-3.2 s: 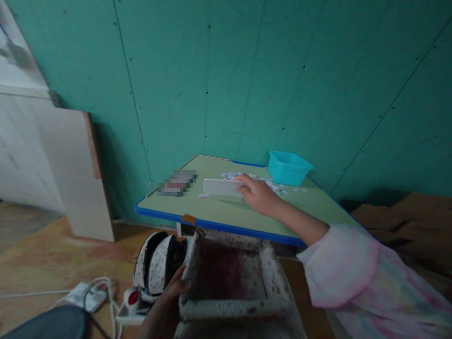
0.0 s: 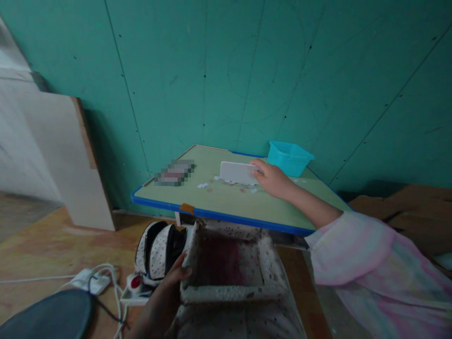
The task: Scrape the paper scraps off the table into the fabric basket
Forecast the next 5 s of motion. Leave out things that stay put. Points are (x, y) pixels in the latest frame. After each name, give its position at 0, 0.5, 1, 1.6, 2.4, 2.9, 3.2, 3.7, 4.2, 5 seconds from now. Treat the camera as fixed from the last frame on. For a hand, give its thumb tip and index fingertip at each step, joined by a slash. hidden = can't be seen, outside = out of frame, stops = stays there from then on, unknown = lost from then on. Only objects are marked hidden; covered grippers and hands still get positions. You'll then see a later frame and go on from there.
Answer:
white plastic scraper: (238, 173) (243, 181) (244, 186) (263, 193) (250, 196) (226, 176) (220, 178) (236, 188) (220, 187) (251, 201)
fabric-lined wicker basket: hidden hidden (222, 253) (228, 260) (228, 260) (228, 260) (228, 259) (228, 259) (227, 262) (229, 259)
right hand: (253, 173)/(247, 168) (258, 179)/(252, 173) (263, 187)/(255, 181) (281, 196)/(273, 188) (269, 201)/(261, 193) (242, 179)/(235, 171) (239, 180)/(229, 175) (259, 189)/(245, 184) (232, 193)/(228, 195) (269, 212)/(259, 211)

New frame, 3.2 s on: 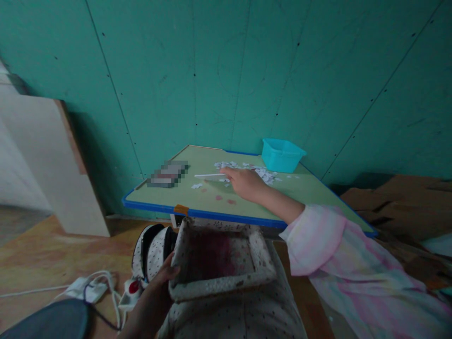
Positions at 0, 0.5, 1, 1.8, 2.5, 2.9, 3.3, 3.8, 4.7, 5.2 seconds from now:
white plastic scraper: (210, 175) (227, 184) (211, 184) (241, 197) (246, 177) (249, 175) (251, 174) (251, 174) (247, 156) (243, 178)
fabric-lined wicker basket: (222, 255) (222, 255) (221, 258) (223, 255) (221, 261) (230, 283) (241, 290) (257, 293) (215, 259) (227, 259)
right hand: (230, 177)/(220, 172) (248, 184)/(235, 180) (222, 189)/(219, 191) (258, 206)/(249, 205) (259, 177)/(256, 171) (263, 176)/(258, 169) (265, 176)/(262, 169) (265, 176)/(263, 171) (265, 158)/(262, 151) (255, 176)/(252, 171)

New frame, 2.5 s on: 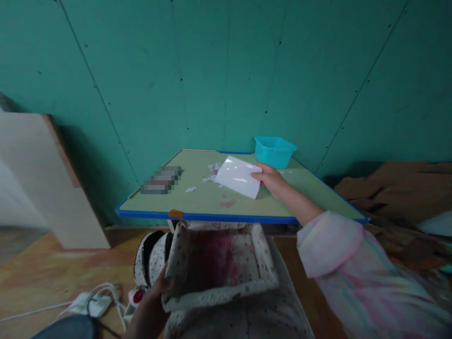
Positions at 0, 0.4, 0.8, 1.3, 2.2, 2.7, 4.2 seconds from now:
white plastic scraper: (239, 177) (241, 175) (243, 174) (243, 173) (237, 156) (236, 178) (228, 197)
fabric-lined wicker basket: (219, 262) (229, 283) (240, 288) (255, 290) (214, 260) (225, 259) (232, 259)
left hand: (176, 280)/(181, 261) (182, 301)/(184, 260) (199, 308)/(196, 263) (227, 332)/(211, 269) (177, 268)/(179, 277) (187, 261)/(194, 255) (196, 259)/(199, 249)
right hand: (251, 175)/(248, 170) (255, 175)/(250, 168) (257, 175)/(253, 168) (257, 174)/(254, 169) (254, 157)/(251, 151) (248, 175)/(245, 170) (240, 191)/(235, 186)

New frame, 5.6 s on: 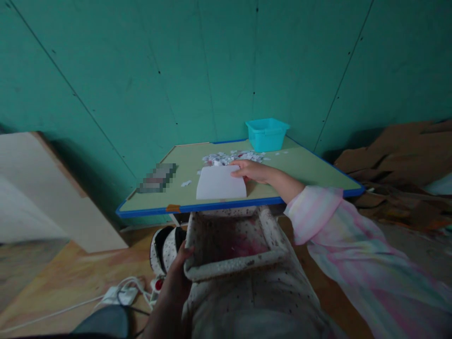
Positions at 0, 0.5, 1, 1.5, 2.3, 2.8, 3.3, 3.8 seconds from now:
white plastic scraper: (220, 183) (220, 184) (220, 186) (219, 185) (233, 148) (245, 161) (260, 169) (251, 163)
left hand: (197, 246)/(199, 233) (196, 248)/(200, 235) (197, 247)/(200, 235) (197, 247)/(203, 236) (196, 254)/(195, 241) (196, 252)/(193, 242) (194, 251)/(197, 240) (196, 252)/(197, 239)
right hand: (231, 175)/(225, 170) (230, 177)/(226, 172) (232, 175)/(226, 170) (232, 175)/(226, 168) (243, 148)/(243, 142) (255, 156)/(251, 152) (271, 161)/(267, 158) (263, 159)/(259, 153)

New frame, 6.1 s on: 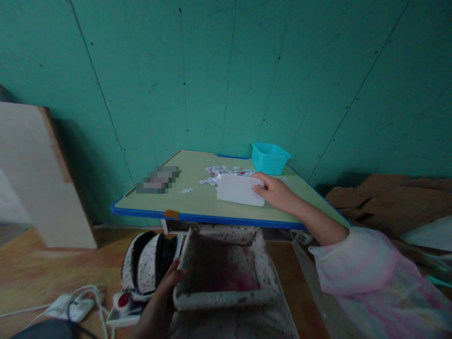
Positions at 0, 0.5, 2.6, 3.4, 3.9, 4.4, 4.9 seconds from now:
white plastic scraper: (240, 190) (243, 189) (260, 188) (254, 186) (251, 186) (249, 191) (239, 198)
right hand: (254, 187)/(247, 179) (256, 186)/(250, 179) (272, 186)/(269, 180) (266, 183)/(262, 177) (263, 185)/(259, 178) (260, 188)/(257, 184) (252, 193)/(248, 189)

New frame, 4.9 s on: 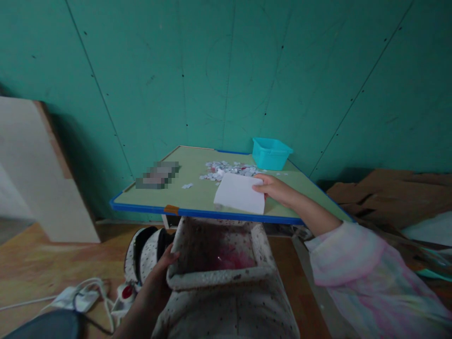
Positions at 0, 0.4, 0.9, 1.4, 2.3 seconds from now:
white plastic scraper: (239, 193) (234, 195) (226, 195) (220, 212) (248, 206)
right hand: (252, 188)/(248, 184) (246, 190)/(242, 185) (238, 190)/(233, 183) (245, 218)/(235, 213) (276, 215)/(260, 211)

